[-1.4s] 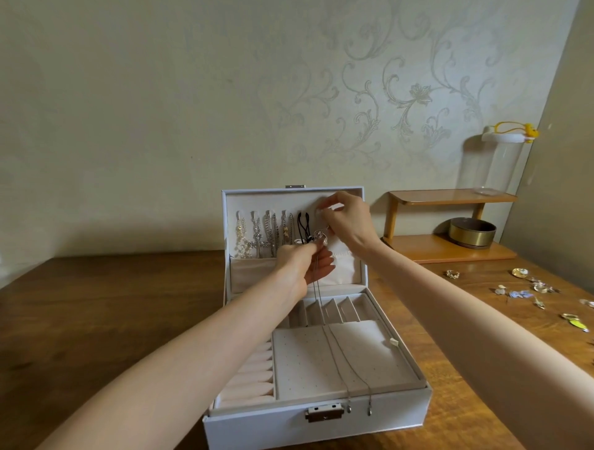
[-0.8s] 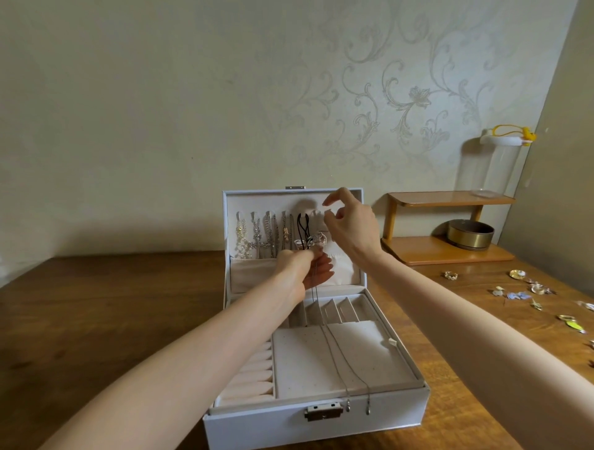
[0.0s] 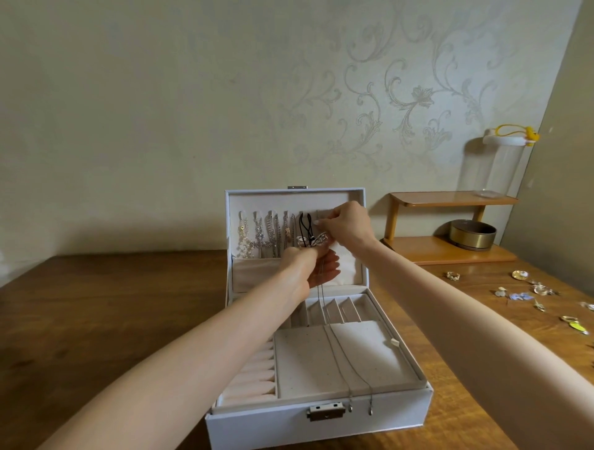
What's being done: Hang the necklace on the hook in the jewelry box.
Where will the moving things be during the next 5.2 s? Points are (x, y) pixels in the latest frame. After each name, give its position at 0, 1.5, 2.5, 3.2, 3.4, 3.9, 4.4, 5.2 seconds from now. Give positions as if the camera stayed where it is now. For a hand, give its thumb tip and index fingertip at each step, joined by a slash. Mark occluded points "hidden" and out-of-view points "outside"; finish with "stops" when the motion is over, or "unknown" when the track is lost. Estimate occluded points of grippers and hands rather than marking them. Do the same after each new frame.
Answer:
left hand: (333, 246)/(335, 256) (327, 279)/(330, 283) (314, 251)/(312, 256) (326, 256)/(324, 249) (308, 270)/(320, 251) (327, 278)/(323, 262) (326, 278)/(322, 253) outside
right hand: (315, 221)/(322, 229) (331, 226)/(332, 221) (344, 265)/(349, 271) (335, 267)/(338, 275) (341, 244)/(341, 253) (344, 253)/(337, 245) (337, 237)/(325, 227) (319, 418)/(314, 413)

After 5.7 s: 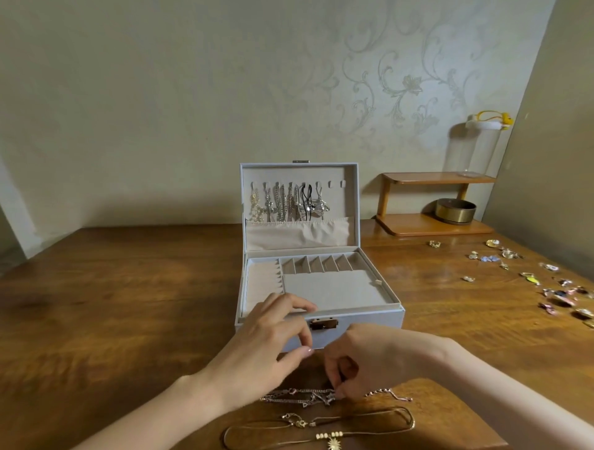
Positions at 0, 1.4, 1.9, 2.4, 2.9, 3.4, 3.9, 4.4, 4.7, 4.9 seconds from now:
silver necklace with pink star charms: (327, 396) (333, 262) (325, 243) (327, 229) (328, 232) (329, 236) (335, 221) (334, 213) (335, 201) (336, 201)
left hand: (319, 351)/(314, 351) (336, 263)/(343, 285) (320, 226)/(331, 223) (316, 206)/(328, 215) (329, 213)/(334, 219) (334, 216)/(336, 220) (329, 205)/(330, 203) (327, 199)/(327, 195) (321, 176)/(321, 177) (319, 175)/(320, 173)
right hand: (332, 391)/(328, 385) (332, 217)/(335, 221) (326, 216)/(323, 207) (337, 210)/(330, 201) (331, 216)/(334, 210) (334, 229)/(330, 216) (336, 206)/(336, 207) (336, 196)/(337, 198) (343, 180)/(341, 181) (345, 177)/(340, 177)

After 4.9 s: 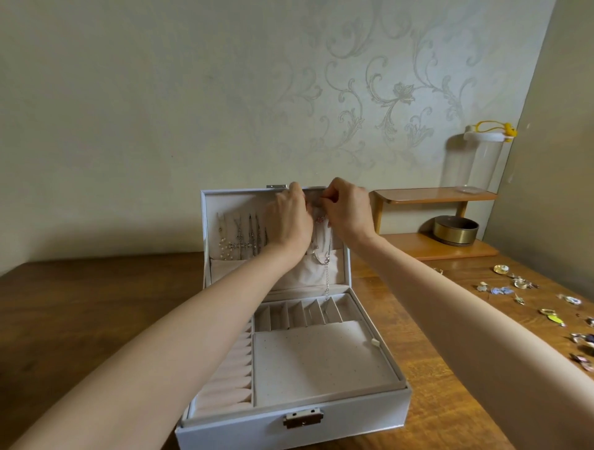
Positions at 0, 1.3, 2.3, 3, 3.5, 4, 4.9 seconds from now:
silver necklace with pink star charms: (320, 232) (321, 240) (320, 244) (317, 244) (316, 242) (317, 233) (315, 241)
left hand: (300, 200)/(301, 198) (300, 207)/(307, 202) (306, 225)/(305, 217) (297, 240)/(297, 241) (313, 246)/(314, 259) (327, 243)/(326, 259) (308, 262)/(308, 260)
right hand: (331, 202)/(325, 202) (334, 221)/(325, 223) (320, 236)/(325, 228) (321, 261)/(324, 260) (324, 255)/(324, 262) (329, 257)/(327, 265) (319, 259)/(326, 257)

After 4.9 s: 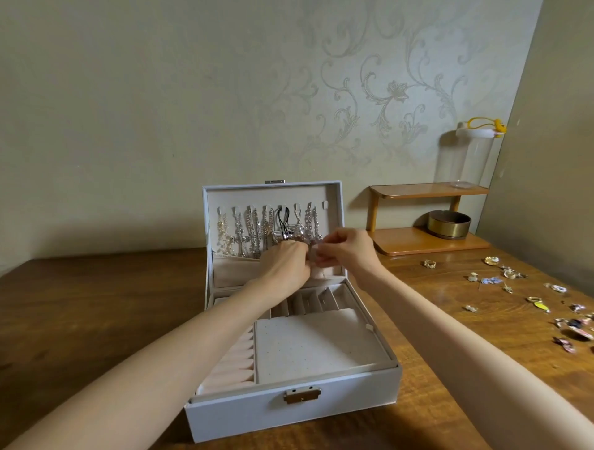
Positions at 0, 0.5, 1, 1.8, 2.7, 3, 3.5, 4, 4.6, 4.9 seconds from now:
gold necklace with sun pendant: hidden hidden hidden hidden outside outside outside (306, 351) (306, 314) (308, 305)
left hand: (306, 255)/(306, 253) (302, 254)/(305, 256) (299, 251)/(306, 257) (300, 266)/(305, 262) outside outside (303, 376)/(303, 360) (298, 269)/(301, 270) (305, 242)/(307, 240) (307, 238)/(301, 245)
right hand: (317, 251)/(323, 250) (330, 247)/(324, 241) (307, 255)/(310, 260) (321, 254)/(319, 255) outside outside (304, 384)/(308, 392) (310, 265)/(306, 277) (305, 235)/(310, 236) (309, 225)/(311, 223)

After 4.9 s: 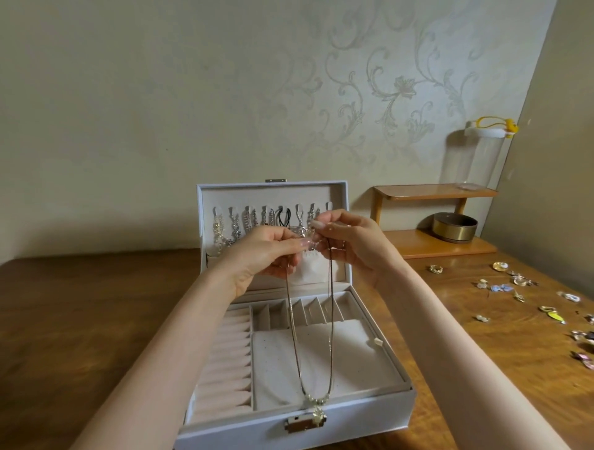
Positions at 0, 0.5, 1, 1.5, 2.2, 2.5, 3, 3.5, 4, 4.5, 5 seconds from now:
gold necklace with sun pendant: (312, 315) (308, 287) (298, 258) (287, 267) (295, 261) (301, 271) (310, 268) (313, 262) (316, 263) (330, 241) (332, 243)
left hand: (312, 242)/(305, 250) (309, 241)/(323, 248) (289, 228)/(288, 231) (274, 224)/(279, 227) (287, 228)/(298, 222) (308, 239)/(317, 232) (310, 234)/(316, 228) (300, 218)/(317, 213) (331, 232)/(324, 224) (317, 195)/(319, 199) (315, 196)/(313, 193)
right hand: (314, 228)/(316, 225) (312, 226)/(316, 219) (308, 241)/(304, 234) (308, 277)/(309, 282) (314, 261)/(303, 253) (312, 256)/(303, 241) (325, 244)/(322, 239) (312, 227)/(316, 230) (331, 234)/(327, 225) (340, 197)/(341, 199) (343, 198)/(345, 196)

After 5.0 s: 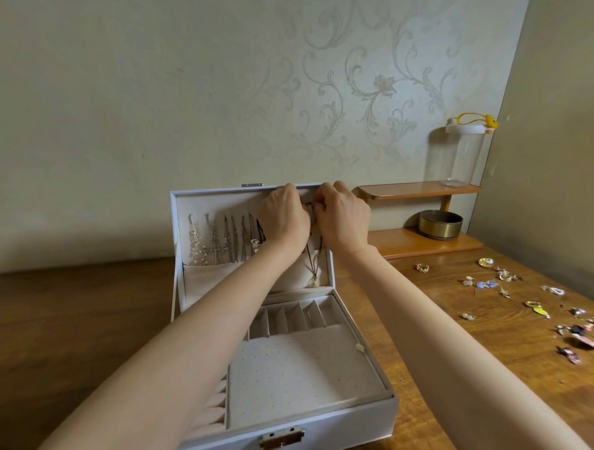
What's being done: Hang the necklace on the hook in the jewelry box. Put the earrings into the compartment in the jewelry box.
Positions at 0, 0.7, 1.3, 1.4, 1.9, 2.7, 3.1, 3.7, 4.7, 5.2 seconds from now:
gold necklace with sun pendant: (314, 246) (312, 244) (311, 236) (312, 234) (310, 233) (308, 229) stops
left hand: (294, 199)/(292, 195) (297, 258)/(297, 272) (298, 279)/(313, 268) (299, 288)/(319, 269) (307, 286)/(319, 245) (306, 263)/(293, 233) (300, 263)/(297, 246) (298, 253)/(300, 241) (481, 320)/(468, 299) (537, 406)/(511, 366)
right hand: (323, 199)/(324, 198) (318, 258)/(333, 268) (327, 269)/(324, 272) (326, 268)/(322, 268) (324, 265)/(328, 267) (329, 249)/(317, 249) (322, 253)/(316, 255) (328, 265)/(310, 256) (555, 326)/(548, 313) outside

